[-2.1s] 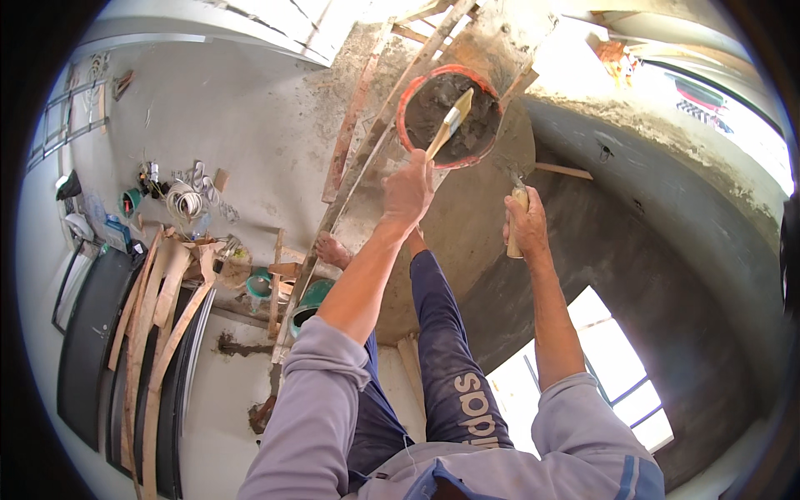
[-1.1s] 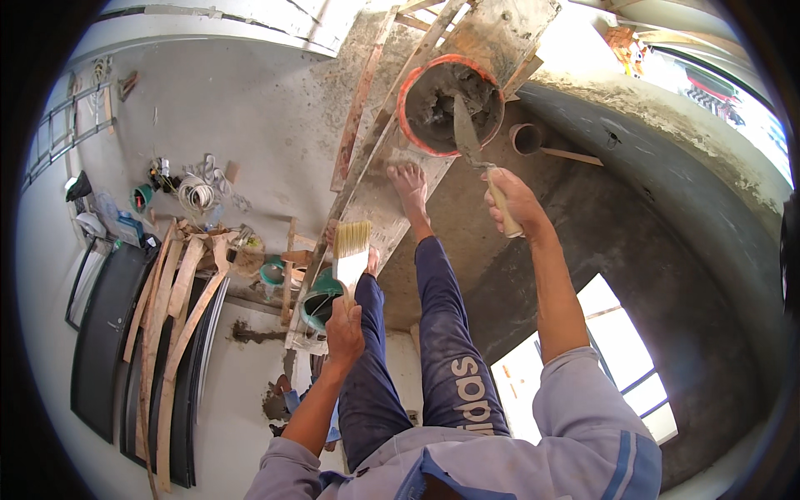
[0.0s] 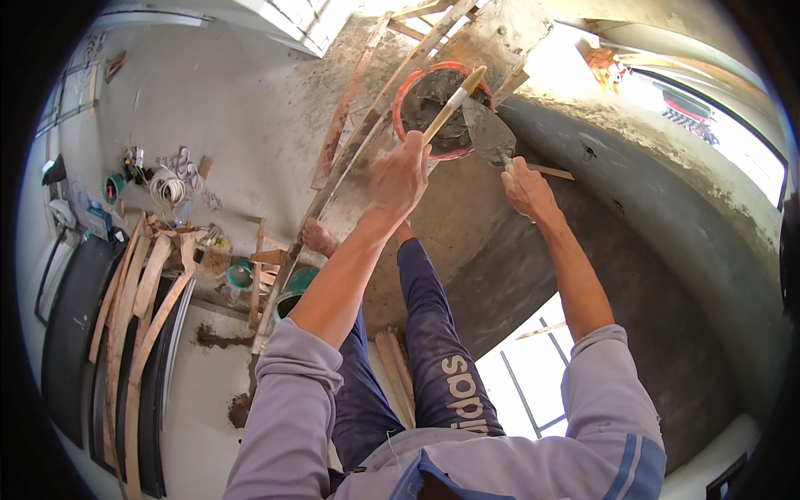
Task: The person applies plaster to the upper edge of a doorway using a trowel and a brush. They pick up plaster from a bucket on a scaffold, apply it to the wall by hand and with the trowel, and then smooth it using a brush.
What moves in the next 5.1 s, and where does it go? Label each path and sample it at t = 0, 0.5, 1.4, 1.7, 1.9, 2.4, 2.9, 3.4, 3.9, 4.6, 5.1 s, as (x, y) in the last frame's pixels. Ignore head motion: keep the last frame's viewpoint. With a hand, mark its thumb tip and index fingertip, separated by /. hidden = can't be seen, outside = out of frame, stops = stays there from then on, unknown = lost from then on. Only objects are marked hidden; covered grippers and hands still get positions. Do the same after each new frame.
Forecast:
wooden-handled paint brush: (455, 101) (420, 102) (308, 321) (281, 320) (296, 309) (300, 306) (300, 306) (300, 306) (300, 306) hidden hidden
pointed steel trowel with wooden handle: (500, 150) (474, 148) (474, 141) (461, 145) (463, 149) (464, 138) (463, 151) (464, 154) (451, 143) (491, 161) (453, 160)
left hand: (420, 150)/(409, 151) (401, 140)/(389, 142) (319, 338)/(319, 342) (292, 330)/(297, 331) (305, 315)/(305, 316) (356, 354)/(342, 334) (351, 347)/(338, 330) (348, 347)/(338, 332) (347, 345)/(338, 331) (342, 347)/(334, 333) (334, 347)/(326, 333)
right hand: (502, 173)/(514, 169) (482, 173)/(490, 167) (483, 149)/(493, 152) (474, 156)/(484, 161) (476, 163)/(488, 161) (464, 158)/(468, 152) (486, 165)/(467, 169) (471, 172)/(475, 177) (459, 158)/(465, 160) (505, 187)/(514, 179) (449, 194)/(460, 187)

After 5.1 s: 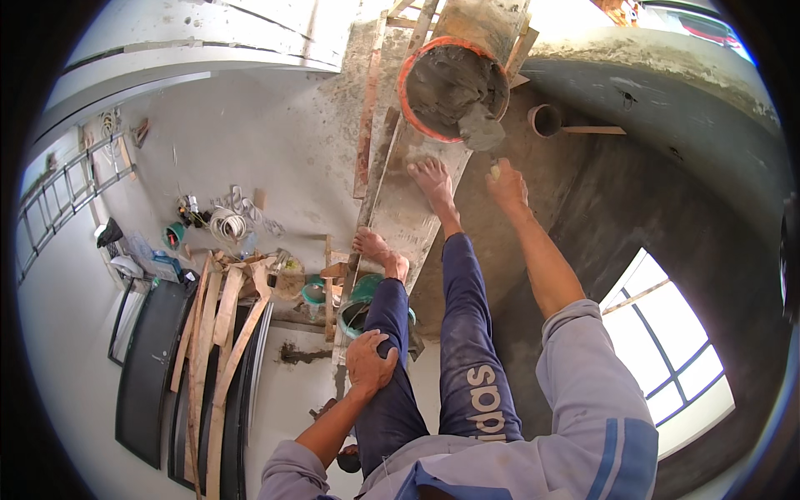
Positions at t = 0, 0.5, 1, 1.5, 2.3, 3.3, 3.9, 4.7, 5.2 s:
pointed steel trowel with wooden handle: (486, 140) (467, 134) (502, 172) hidden hidden hidden hidden hidden hidden
left hand: (393, 351)/(385, 338) (385, 351)/(379, 338) (363, 334)/(347, 316) unknown
right hand: (490, 176)/(501, 167) (460, 166)/(471, 156) (502, 201)/(515, 182) unknown

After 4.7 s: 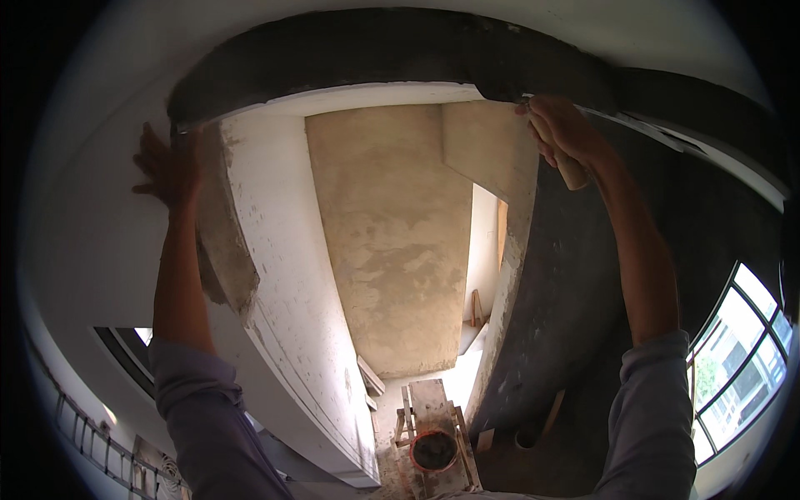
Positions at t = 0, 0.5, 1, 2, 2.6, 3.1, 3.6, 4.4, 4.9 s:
pointed steel trowel with wooden handle: (515, 95) (639, 166) (600, 129) (615, 147) (616, 138) (583, 137) (586, 100) (475, 98) (584, 103)
right hand: (533, 103)/(522, 118) (618, 189)/(624, 193) (574, 157)/(593, 148) (622, 159)/(611, 168) (628, 151)/(614, 162) (592, 143)/(576, 159) (596, 107)/(579, 118) (486, 110)/(495, 123) (600, 107)/(599, 126)

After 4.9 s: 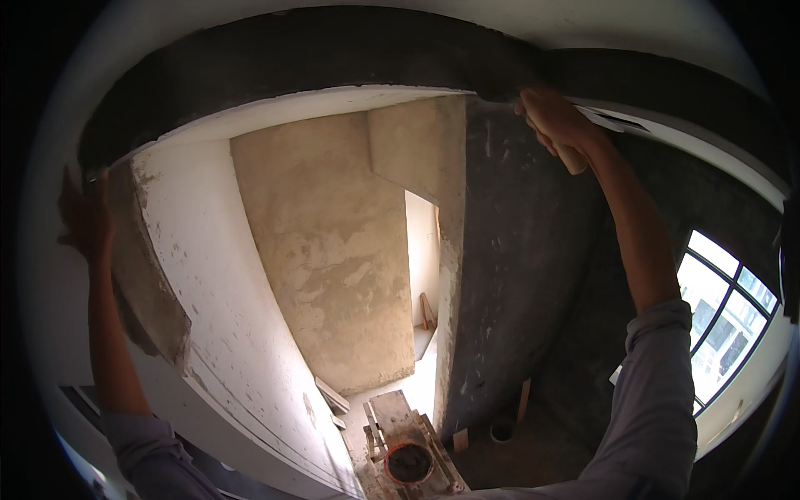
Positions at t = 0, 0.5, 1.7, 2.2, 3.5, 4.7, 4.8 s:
pointed steel trowel with wooden handle: (510, 92) (433, 106) (292, 70) (420, 64) (359, 75) (207, 130) (187, 130)
right hand: (529, 96)/(528, 117) (445, 117)/(430, 141) (297, 69)/(324, 89) (431, 52)/(447, 79) (385, 95)/(375, 83) (240, 139)/(241, 135) (220, 134)/(221, 133)

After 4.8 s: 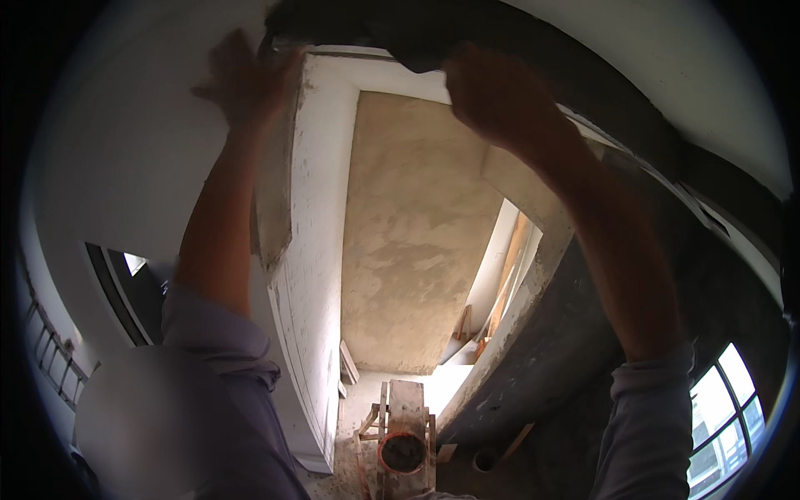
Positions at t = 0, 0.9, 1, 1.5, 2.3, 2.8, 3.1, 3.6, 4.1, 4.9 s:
pointed steel trowel with wooden handle: (432, 57) (642, 154) (651, 161) (674, 182) (670, 185) (665, 201) (668, 201) (674, 185) (582, 153) (624, 165)
left hand: (299, 49)/(238, 29) (267, 56)/(225, 35) (262, 55)/(220, 34) (259, 56)/(217, 38) (241, 61)/(208, 43) (255, 85)/(238, 51) (249, 78)/(232, 48) (252, 67)/(223, 42) stops
right hand: (469, 81)/(466, 80) (646, 163)/(644, 165) (656, 176)/(653, 182) (670, 193)/(662, 206) (671, 192)/(662, 202) (667, 213)/(656, 224) (665, 208)/(655, 219) (675, 192)/(665, 203) (607, 173)/(599, 188) (631, 172)/(619, 186)

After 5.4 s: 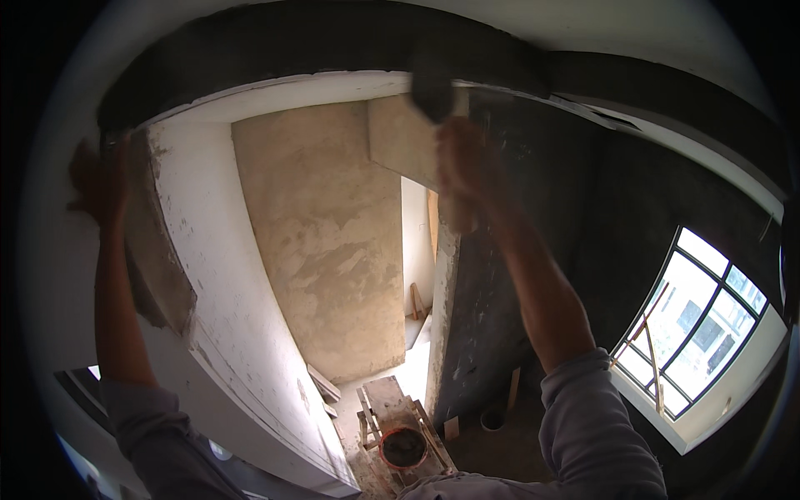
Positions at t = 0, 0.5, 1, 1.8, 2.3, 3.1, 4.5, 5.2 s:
pointed steel trowel with wooden handle: (436, 110) (274, 125) (299, 86) (242, 64) (479, 71) (349, 52) (206, 94) (498, 78)
left hand: (125, 141)/(82, 139) (131, 135)/(85, 139) (136, 134)/(85, 137) stops
right hand: (422, 157)/(423, 151) (279, 168)/(288, 163) (326, 86)/(333, 89) (265, 66)/(274, 66) (472, 80)/(471, 72) (366, 60)/(371, 57) (239, 94)/(243, 93) (508, 89)/(510, 96)

